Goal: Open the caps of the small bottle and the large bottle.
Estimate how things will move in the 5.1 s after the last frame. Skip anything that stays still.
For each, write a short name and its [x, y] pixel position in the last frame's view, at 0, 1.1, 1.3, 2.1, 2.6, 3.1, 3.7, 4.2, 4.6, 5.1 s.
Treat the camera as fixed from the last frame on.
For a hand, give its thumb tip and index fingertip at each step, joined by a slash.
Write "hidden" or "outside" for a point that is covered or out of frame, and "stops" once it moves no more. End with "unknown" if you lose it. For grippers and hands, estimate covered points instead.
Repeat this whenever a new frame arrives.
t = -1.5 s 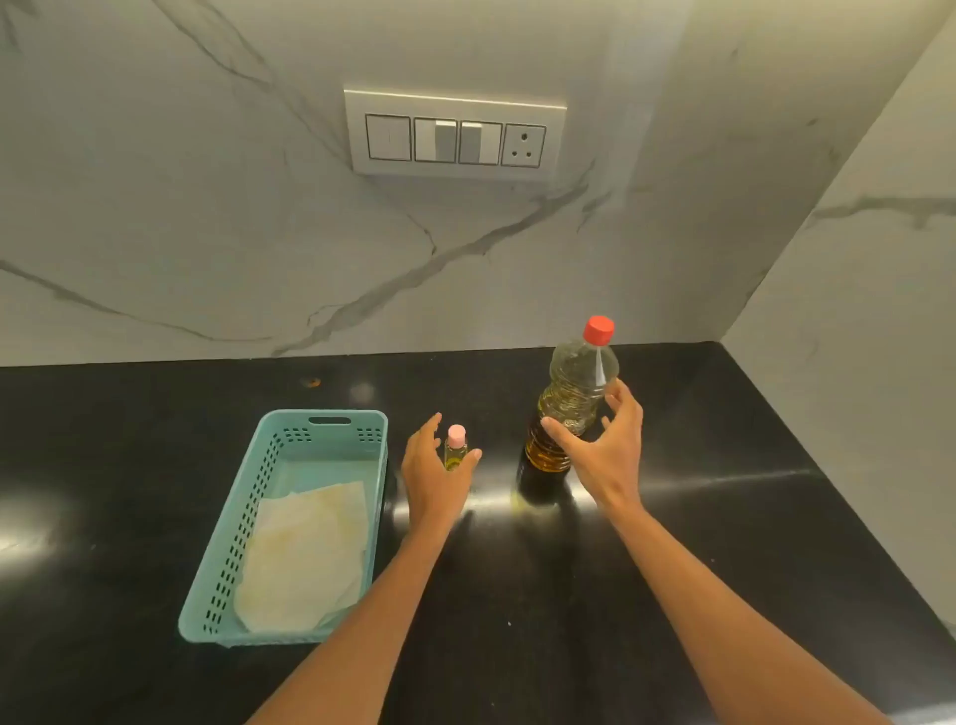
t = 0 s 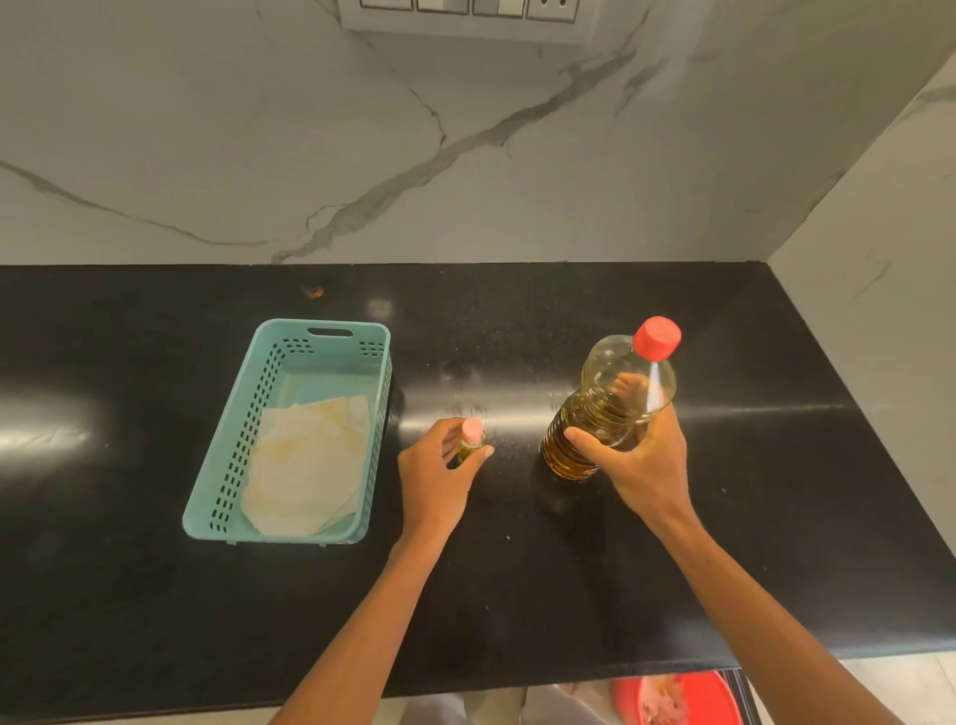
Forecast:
small glass bottle: [466, 450] [456, 469] [458, 469] [460, 474] [452, 473] [453, 472] [453, 474] [447, 462] [447, 468] [454, 475]
small pink cap: [472, 431] [481, 446] [482, 447] [485, 447] [477, 446] [481, 447] [480, 446] [497, 453] [501, 474] [503, 474]
left hand: [490, 448]/[473, 423] [492, 468]/[474, 435] [497, 470]/[477, 435] [496, 476]/[475, 440] [491, 473]/[471, 441] [493, 472]/[473, 437] [493, 473]/[473, 442] [472, 472]/[450, 442] [477, 481]/[452, 441] [650, 408]/[596, 330]
right hand: [570, 436]/[626, 376] [478, 460]/[469, 436] [472, 448]/[481, 430] [482, 456]/[465, 442] [473, 458]/[468, 424] [480, 452]/[468, 437] [470, 460]/[467, 438] [502, 455]/[491, 445] [502, 486]/[493, 454] [650, 349]/[661, 314]

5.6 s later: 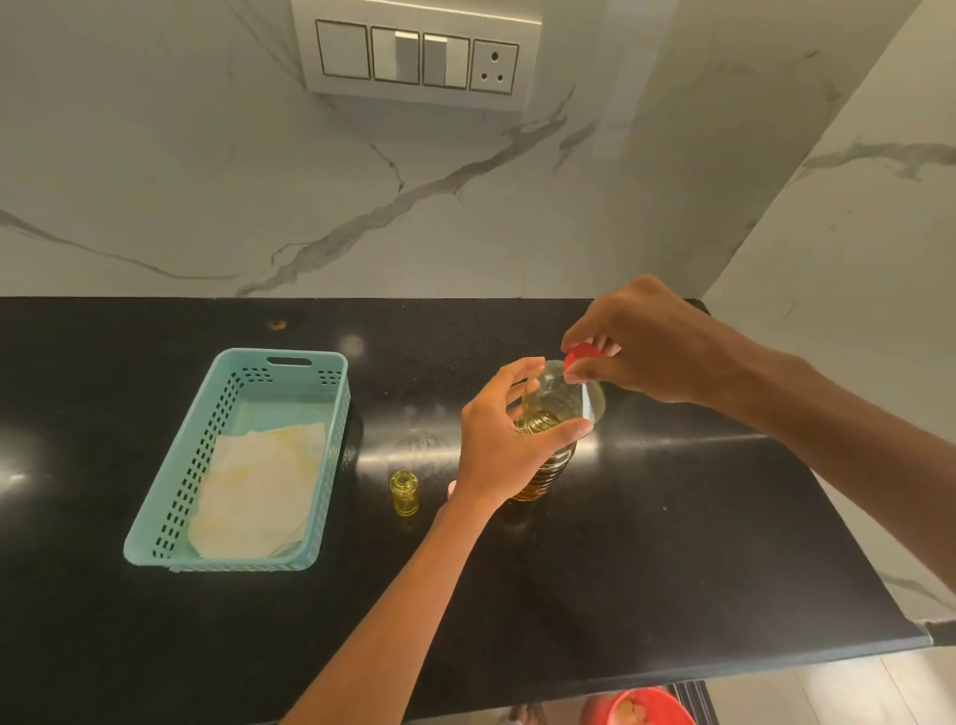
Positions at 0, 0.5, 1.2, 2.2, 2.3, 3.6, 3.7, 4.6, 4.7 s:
red bottle cap: [583, 360] [578, 365] [580, 357] [586, 359] [583, 359] [585, 357] [584, 357] [589, 351] [587, 341]
right hand: [564, 375]/[558, 356] [576, 377]/[580, 373] [566, 382]/[556, 358] [572, 385]/[560, 352] [567, 379]/[564, 354] [579, 379]/[558, 357] [574, 379]/[558, 348] [597, 358]/[569, 353] [595, 349]/[570, 336]

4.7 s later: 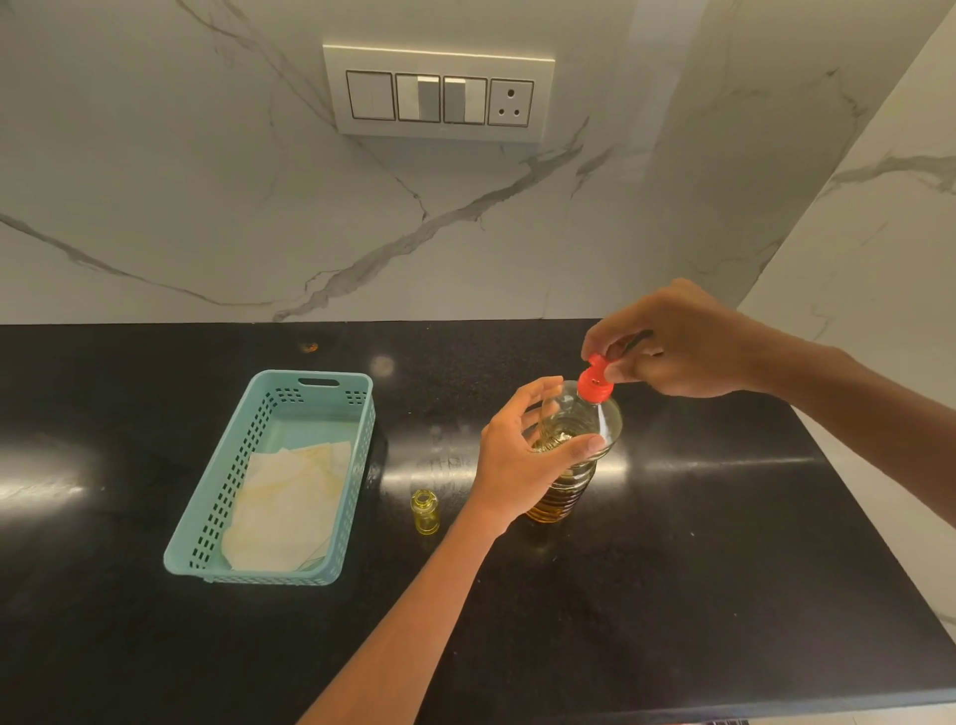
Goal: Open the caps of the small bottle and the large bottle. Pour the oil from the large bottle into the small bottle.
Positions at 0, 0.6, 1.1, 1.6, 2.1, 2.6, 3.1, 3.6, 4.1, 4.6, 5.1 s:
small glass bottle: [426, 511] [426, 511] [426, 511] [426, 511] [424, 471] [483, 398] [514, 384] stops
large plastic oil bottle: [569, 447] [577, 450] [584, 450] [570, 451] [558, 435] [591, 388] [626, 356] [640, 346] [644, 337] [647, 330] [649, 326]
red bottle cap: [600, 363] [627, 480] [621, 505] [618, 503] stops
left hand: [606, 444]/[564, 385] [591, 444]/[561, 387] [571, 438]/[534, 384] [451, 526]/[408, 486] [447, 468]/[428, 445] [499, 399]/[479, 375] [536, 389]/[512, 364] [532, 389]/[508, 365] stops
right hand: [608, 370]/[583, 359] [625, 492]/[614, 477] [621, 509]/[614, 477] [542, 476]/[587, 426] [532, 436]/[582, 401] [562, 405]/[594, 345] [600, 402]/[609, 326] [610, 400]/[610, 319] [620, 392]/[609, 308] [624, 387]/[607, 304] [626, 388]/[604, 299]

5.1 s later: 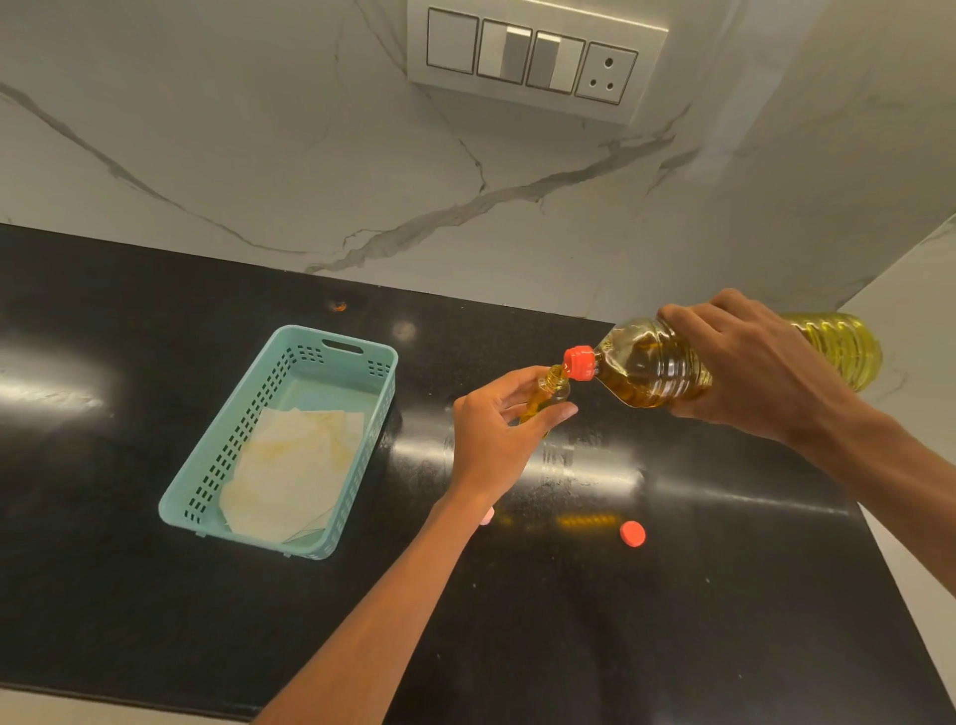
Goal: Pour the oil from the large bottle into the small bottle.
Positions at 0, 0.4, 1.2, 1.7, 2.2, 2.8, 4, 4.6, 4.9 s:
small glass bottle: [545, 395] [543, 394] [543, 393] [543, 392] [543, 394] [544, 394] [546, 398] [528, 387] [457, 428]
large plastic oil bottle: [723, 359] [721, 357] [720, 357] [719, 357] [721, 357] [721, 358] [720, 364] [652, 386] [632, 422]
left hand: [567, 404]/[551, 370] [566, 403]/[550, 369] [566, 400]/[552, 366] [566, 399]/[550, 365] [565, 400]/[547, 367] [565, 400]/[550, 366] [568, 407]/[553, 371] [547, 396]/[532, 359] [479, 428]/[458, 397]
right hand: [677, 419]/[672, 316] [676, 417]/[670, 316] [677, 418]/[672, 314] [676, 418]/[671, 315] [675, 417]/[672, 315] [677, 418]/[672, 313] [678, 424]/[673, 320] [616, 443]/[635, 342] [594, 429]/[646, 364]

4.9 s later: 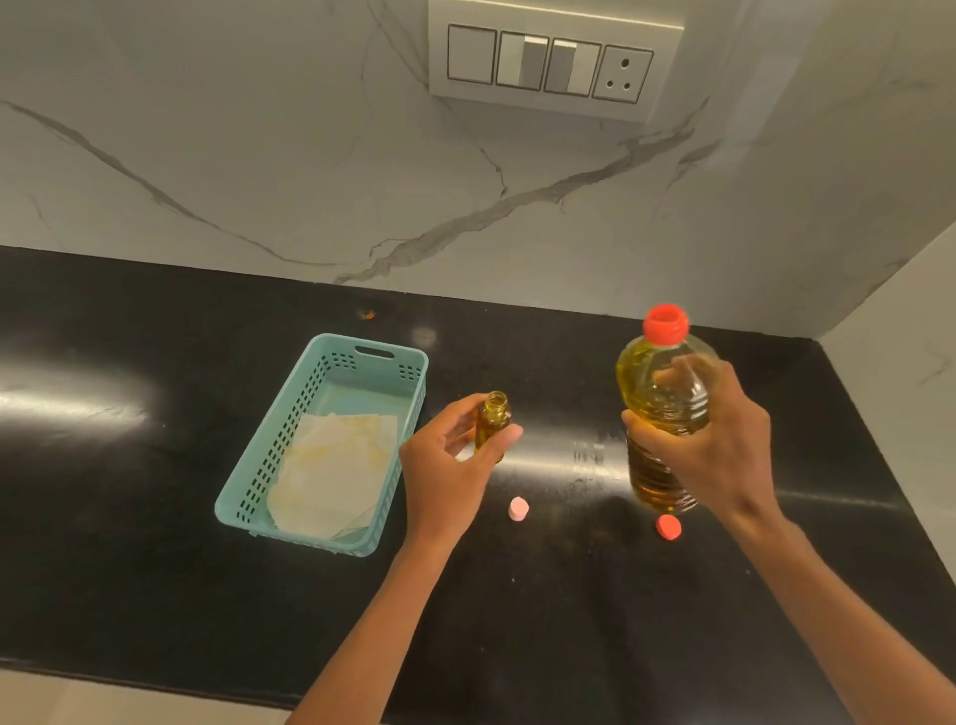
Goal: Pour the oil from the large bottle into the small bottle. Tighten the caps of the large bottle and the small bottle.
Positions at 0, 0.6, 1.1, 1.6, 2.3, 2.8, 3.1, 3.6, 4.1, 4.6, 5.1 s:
small glass bottle: [493, 425] [461, 484] stops
large plastic oil bottle: [665, 414] [649, 473] stops
red bottle cap: [668, 526] [668, 526] [668, 526] [670, 535] [775, 418] [741, 410] [731, 413] [724, 410] [734, 411] [728, 409] [724, 408]
left hand: [514, 424]/[492, 395] [481, 494]/[469, 466] [499, 512]/[455, 442] [561, 446]/[535, 411] [733, 464]/[694, 400] [736, 479]/[697, 408] [734, 476]/[696, 405] [740, 478]/[697, 409] [727, 472]/[676, 401] stops
right hand: [626, 422]/[676, 356] [621, 463]/[683, 432] [649, 550]/[685, 512] [663, 531]/[655, 514] [745, 432]/[726, 390] [699, 421]/[709, 398] [712, 422]/[705, 401] [681, 401]/[726, 413] [703, 412]/[726, 406] [694, 410]/[717, 401] [721, 417]/[695, 410]

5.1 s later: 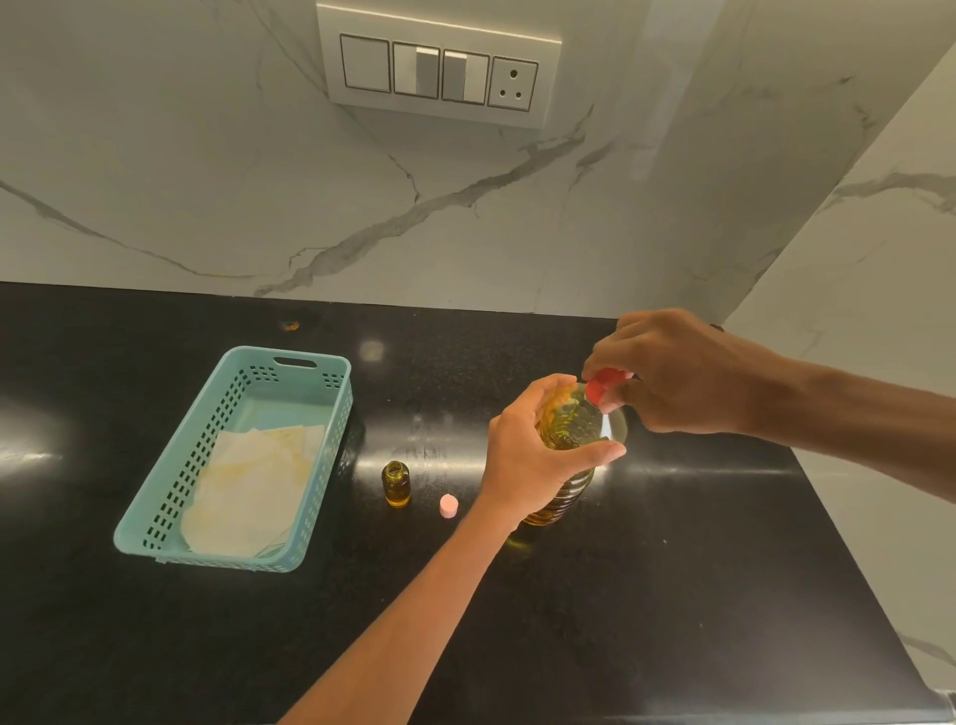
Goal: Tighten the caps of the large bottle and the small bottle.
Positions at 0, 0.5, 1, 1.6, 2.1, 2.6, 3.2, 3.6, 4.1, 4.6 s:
large plastic oil bottle: [568, 451] [572, 451] [572, 450] [568, 449] [573, 450] [572, 451] [565, 447] [564, 453] [557, 423] [546, 361]
red bottle cap: [605, 384] [608, 386] [606, 390] [597, 386] [608, 388] [607, 384] [599, 382] [602, 386] [592, 354] [576, 287]
left hand: [623, 444]/[578, 383] [626, 445]/[578, 386] [626, 443]/[579, 384] [625, 443]/[578, 383] [627, 443]/[582, 385] [625, 444]/[588, 403] [615, 437]/[575, 375] [586, 420]/[563, 376] [345, 444]/[350, 423] [378, 483]/[367, 428]
right hand: [609, 394]/[588, 390] [578, 395]/[589, 379] [612, 407]/[600, 403] [578, 393]/[577, 376] [588, 403]/[610, 385] [576, 391]/[614, 377] [612, 375]/[616, 385] [533, 485]/[593, 432] [522, 450]/[569, 415] [510, 379]/[550, 355]

